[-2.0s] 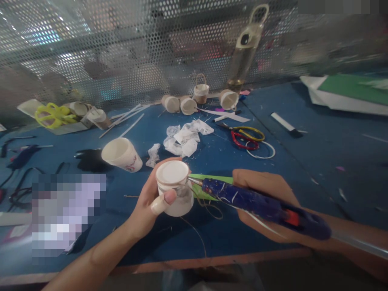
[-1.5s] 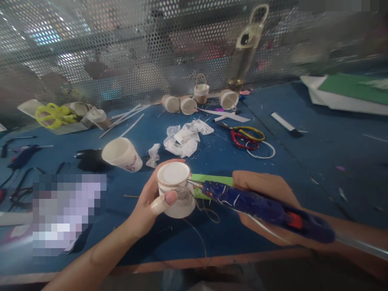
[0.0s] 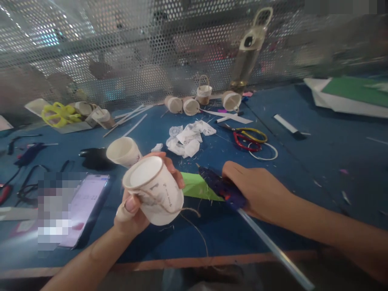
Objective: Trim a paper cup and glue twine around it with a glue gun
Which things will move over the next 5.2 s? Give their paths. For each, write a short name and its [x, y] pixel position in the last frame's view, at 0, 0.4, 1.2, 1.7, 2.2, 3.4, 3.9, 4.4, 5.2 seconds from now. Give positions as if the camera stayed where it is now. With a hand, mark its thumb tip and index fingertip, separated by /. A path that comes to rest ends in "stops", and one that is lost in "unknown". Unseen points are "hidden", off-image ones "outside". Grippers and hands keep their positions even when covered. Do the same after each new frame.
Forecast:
white printed paper cup: [154, 191] [161, 195] [188, 193] [191, 200] [194, 203] [198, 206] stops
blue glue gun: [223, 188] [216, 185] [213, 180] stops
brown twine: [184, 210] [187, 217] [212, 196] [215, 194] [215, 194] [217, 191] [218, 192] [218, 189] [218, 195]
left hand: [138, 196]/[165, 157] [146, 196]/[174, 163] [197, 200]/[190, 166] [198, 200]/[194, 176] [197, 202]/[197, 178] [196, 201]/[202, 177] [193, 204]/[201, 176] [200, 199]/[204, 175] [201, 206]/[206, 176]
right hand: [232, 190]/[231, 188] [230, 198]/[223, 185] [214, 204]/[217, 202] [218, 192]/[221, 199] [218, 193]/[222, 201] [219, 190]/[222, 197] [221, 192]/[225, 200] stops

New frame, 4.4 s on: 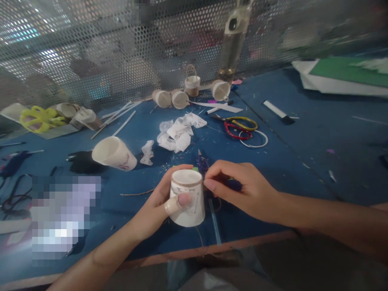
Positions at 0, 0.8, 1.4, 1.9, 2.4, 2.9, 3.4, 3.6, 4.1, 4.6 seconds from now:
white printed paper cup: [187, 197] [186, 199] [164, 192] [170, 192] [170, 187] [170, 187] [169, 188] [167, 189] [171, 205] [175, 220]
blue glue gun: [204, 171] [204, 171] [209, 179] [210, 178] [210, 178] [211, 178] [217, 164] [227, 157] [220, 169] [217, 173]
brown twine: [204, 181] [204, 187] [191, 186] [193, 184] [194, 182] [195, 180] [192, 181] [191, 181] [193, 196] [200, 220]
left hand: [186, 193]/[191, 168] [187, 200]/[192, 169] [155, 173]/[180, 161] [159, 172]/[186, 165] [161, 168]/[184, 162] [163, 169]/[184, 163] [161, 170]/[181, 163] [157, 170]/[180, 164] [156, 204]/[187, 172] [163, 225]/[199, 186]
right hand: [205, 184]/[209, 190] [206, 185]/[209, 192] [226, 182]/[223, 180] [228, 186]/[222, 180] [230, 186]/[222, 180] [231, 185]/[224, 181] [233, 174]/[223, 165] [223, 163]/[222, 157] [220, 172]/[216, 164] [222, 175]/[215, 167]

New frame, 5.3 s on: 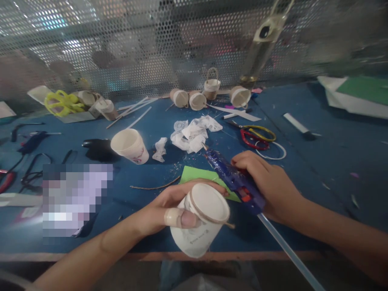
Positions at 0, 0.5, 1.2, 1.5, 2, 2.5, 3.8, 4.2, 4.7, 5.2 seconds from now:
white printed paper cup: [200, 219] [200, 212] [186, 189] [185, 189] [188, 186] [187, 183] [187, 184] [189, 183] [189, 180] [187, 180]
blue glue gun: [236, 180] [253, 171] [275, 195] [274, 196] [281, 208] [279, 207] [274, 201] [277, 210] [275, 215] [273, 205]
brown twine: [228, 225] [227, 211] [210, 184] [209, 184] [209, 185] [210, 183] [211, 182] [211, 187] [202, 179] [204, 187]
left hand: [192, 224]/[221, 191] [199, 208]/[219, 186] [182, 171]/[198, 161] [176, 176]/[195, 159] [184, 185]/[189, 157] [185, 186]/[184, 153] [183, 187]/[187, 157] [184, 186]/[188, 158] [193, 188]/[186, 156] [183, 182]/[185, 154]
right hand: [241, 183]/[237, 175] [235, 175]/[240, 171] [243, 194]/[256, 198] [242, 196]/[258, 199] [246, 198]/[264, 203] [245, 196]/[266, 203] [245, 195]/[267, 200] [245, 201]/[266, 205] [247, 202]/[267, 205] [246, 197]/[264, 201]

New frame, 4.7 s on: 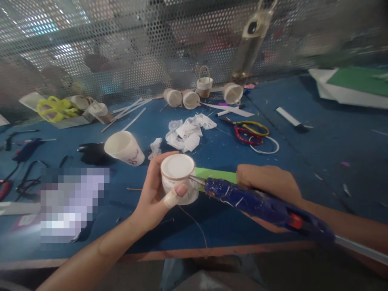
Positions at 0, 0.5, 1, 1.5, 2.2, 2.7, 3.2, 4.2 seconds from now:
white printed paper cup: [179, 179] [177, 179] [179, 181] [176, 182] [165, 187] [167, 179] [177, 184] [185, 193]
blue glue gun: [262, 208] [261, 198] [260, 196] [260, 196] [208, 183] [214, 180] stops
brown twine: [192, 177] [194, 185] [190, 190] [188, 193] [184, 206] [190, 186] [200, 174] [202, 176]
left hand: [183, 186]/[176, 155] [173, 181]/[176, 154] [167, 177]/[177, 159] [164, 177]/[177, 160] [150, 183]/[168, 158] [172, 179]/[165, 152] [181, 181]/[176, 160] [181, 185]/[181, 172]
right hand: [237, 197]/[254, 198] [236, 192]/[253, 194] [235, 191]/[253, 196] [234, 190]/[252, 194] [219, 188]/[210, 176] [189, 192]/[197, 187] [206, 173]/[208, 183] [207, 174]/[211, 186]

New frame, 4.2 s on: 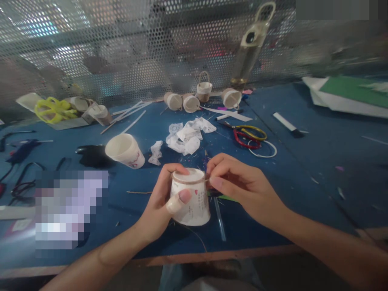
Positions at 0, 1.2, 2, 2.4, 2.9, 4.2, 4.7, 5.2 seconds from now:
white printed paper cup: [190, 197] [194, 203] [193, 199] [195, 199] [194, 200] [193, 199] [189, 195] [175, 183]
blue glue gun: [214, 188] [214, 188] [214, 188] [214, 188] [214, 188] [214, 188] [214, 188] [214, 176]
brown twine: [207, 179] [210, 182] [208, 185] [206, 185] [203, 187] [203, 188] [207, 185] [193, 172]
left hand: [186, 189]/[185, 176] [187, 192]/[191, 177] [194, 194]/[195, 168] [199, 196]/[196, 174] [205, 195]/[198, 176] [207, 198]/[196, 174] [191, 187]/[192, 168] [167, 162]/[183, 157]
right hand: [212, 178]/[216, 190] [214, 183]/[219, 197] [210, 188]/[217, 198] [211, 188]/[207, 180] [207, 188]/[207, 190] [211, 185]/[205, 188] [227, 173]/[227, 187] [229, 176]/[226, 174]

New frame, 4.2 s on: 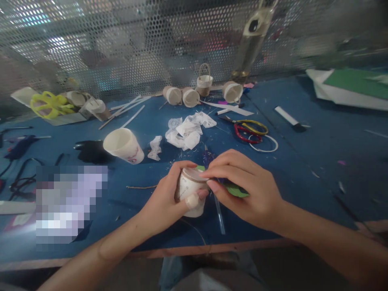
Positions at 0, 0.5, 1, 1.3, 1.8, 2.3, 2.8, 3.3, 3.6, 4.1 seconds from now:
white printed paper cup: [193, 192] [188, 189] [174, 177] [177, 179] [175, 177] [174, 174] [174, 172] stops
blue glue gun: [210, 160] [210, 160] [214, 171] [216, 172] [237, 155] [250, 181] [258, 188] [259, 188] [263, 197] [262, 195]
brown twine: [203, 181] [207, 178] [193, 165] [197, 167] [195, 167] [190, 166] [190, 168] [189, 165] stops
left hand: [207, 192]/[196, 168] [191, 180]/[191, 161] [166, 155]/[182, 151] [171, 156]/[184, 154] [167, 156]/[179, 151] [165, 161]/[177, 149] [169, 168]/[171, 147] [169, 171]/[169, 146] [170, 171]/[169, 146] [170, 171]/[172, 143]
right hand: [211, 179]/[205, 181] [228, 166]/[227, 180] [229, 170]/[226, 168] [240, 179]/[231, 176] [229, 165]/[235, 157] [226, 180]/[241, 185] [229, 185]/[251, 189] [231, 183]/[254, 188] [232, 186]/[252, 189] [236, 184]/[256, 190]

